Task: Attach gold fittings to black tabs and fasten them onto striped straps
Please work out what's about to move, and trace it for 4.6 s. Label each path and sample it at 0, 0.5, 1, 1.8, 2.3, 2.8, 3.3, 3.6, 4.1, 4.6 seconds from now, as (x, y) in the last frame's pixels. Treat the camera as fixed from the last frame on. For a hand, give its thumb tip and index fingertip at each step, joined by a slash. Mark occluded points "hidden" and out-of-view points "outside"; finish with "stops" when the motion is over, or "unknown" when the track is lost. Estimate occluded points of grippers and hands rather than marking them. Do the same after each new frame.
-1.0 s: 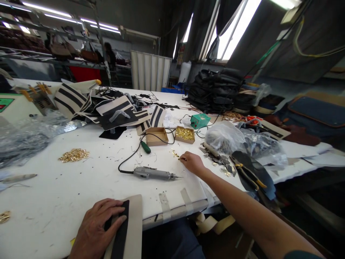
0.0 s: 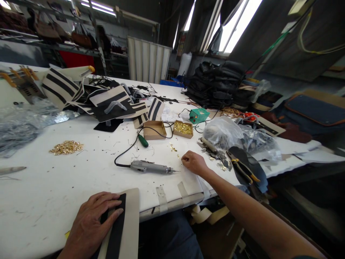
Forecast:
right hand: (184, 160)/(182, 161) (180, 158)/(179, 160) (179, 154)/(180, 155) (178, 151)/(176, 152) (192, 152)/(191, 152) (191, 156)/(190, 154) (186, 154)/(185, 154) (181, 153)/(180, 154) (181, 153)/(181, 153) (187, 155)/(186, 154)

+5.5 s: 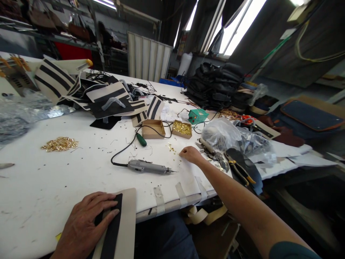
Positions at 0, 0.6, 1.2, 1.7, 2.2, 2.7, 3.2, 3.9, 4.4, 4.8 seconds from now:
small flat gold plate: hidden hidden hidden hidden hidden hidden hidden hidden (176, 159) (168, 165)
right hand: (181, 155)/(181, 156) (188, 156)/(186, 156) (189, 158)/(188, 158) (181, 161)/(181, 163) (182, 161)/(181, 161) (191, 156)/(189, 156) (189, 155)/(188, 157) (176, 159)/(175, 161) (175, 160)/(174, 163) (176, 165)/(175, 165)

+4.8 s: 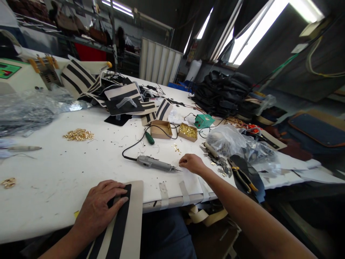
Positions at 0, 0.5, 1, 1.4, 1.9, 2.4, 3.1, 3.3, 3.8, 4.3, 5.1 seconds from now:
beige panel with black stripes: (123, 226) (123, 226) (118, 242) (117, 246) (117, 249) (118, 243) (119, 240) (121, 239) (123, 240) (123, 243) (123, 244)
gray electric screwdriver: (157, 164) (157, 164) (157, 164) (157, 164) (157, 164) (157, 164) (153, 162) (152, 159) (148, 156) (144, 160) (145, 158)
small flat gold plate: (175, 163) (163, 170) (147, 179) (124, 191) stops
right hand: (181, 165)/(180, 165) (180, 161)/(181, 165) (149, 178)/(149, 180) (126, 192)/(124, 194) (126, 191)/(124, 193) (125, 190)/(126, 191) (151, 168)/(153, 161) (151, 165)/(151, 160) (116, 165)/(126, 168) (110, 173)/(120, 173) (113, 171)/(120, 174)

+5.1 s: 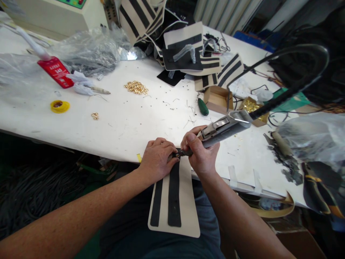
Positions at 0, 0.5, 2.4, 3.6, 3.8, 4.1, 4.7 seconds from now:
beige panel with black stripes: (174, 196) (174, 196) (175, 195) (173, 194) (172, 192) (182, 190) (183, 203)
gray electric screwdriver: (220, 129) (215, 131) (213, 137) (211, 140) (208, 143) (215, 118) (207, 140)
left hand: (177, 158)/(177, 153) (178, 157)/(177, 153) (178, 159)/(178, 154) (177, 160)/(177, 154) (177, 160)/(176, 147) (179, 161)/(177, 149) (178, 174)/(172, 170)
right hand: (186, 134)/(189, 139) (180, 141)/(183, 142) (181, 140)/(186, 147) (182, 142)/(188, 152) (178, 159)/(186, 155) (208, 124)/(204, 129) (206, 145)/(208, 139)

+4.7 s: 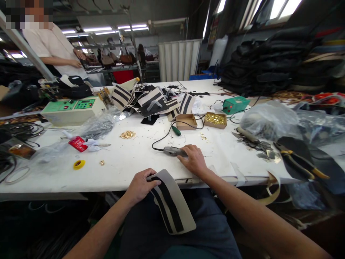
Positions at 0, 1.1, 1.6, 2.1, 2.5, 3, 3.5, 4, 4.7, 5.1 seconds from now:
beige panel with black stripes: (170, 203) (167, 198) (164, 212) (151, 219) (158, 224) (166, 229) (172, 236) (171, 238) (175, 240) (175, 239)
gold loop fitting: hidden (162, 173) (162, 173) (162, 173) (159, 175) (153, 211) (160, 217) (168, 216) (172, 220) (172, 220)
left hand: (160, 181)/(157, 180) (155, 196)/(160, 197) (151, 209)/(157, 206) (150, 209)/(155, 212) unknown
right hand: (179, 156)/(180, 151) (162, 214)/(159, 193) (167, 211)/(156, 207) (165, 172)/(164, 172) (161, 176)/(161, 178) (155, 215)/(154, 212) (163, 225)/(161, 220) (172, 225)/(169, 222) (177, 229)/(174, 229) (177, 226)/(175, 229)

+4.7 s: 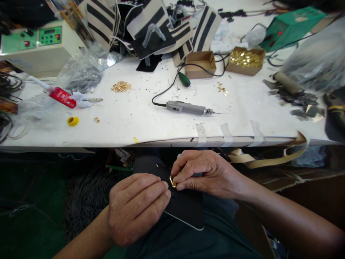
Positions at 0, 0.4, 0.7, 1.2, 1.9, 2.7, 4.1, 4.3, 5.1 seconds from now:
beige panel with black stripes: (175, 200) (176, 199) (175, 196) (177, 197) (182, 189) (182, 193) (174, 145) (174, 146) (172, 140)
left hand: (167, 197)/(170, 196) (166, 197)/(168, 196) (166, 194)/(169, 193) (166, 191)/(170, 194) (165, 185)/(171, 187) (163, 185)/(174, 190) (159, 124)/(156, 123) (158, 124)/(157, 123) (162, 125)/(162, 120)
right hand: (178, 191)/(175, 189) (179, 187)/(176, 189) (176, 185)/(175, 188) (180, 187)/(177, 192) (182, 186)/(174, 182) (190, 186)/(172, 181) (164, 122)/(168, 125) (164, 122)/(168, 124) (162, 122)/(166, 121)

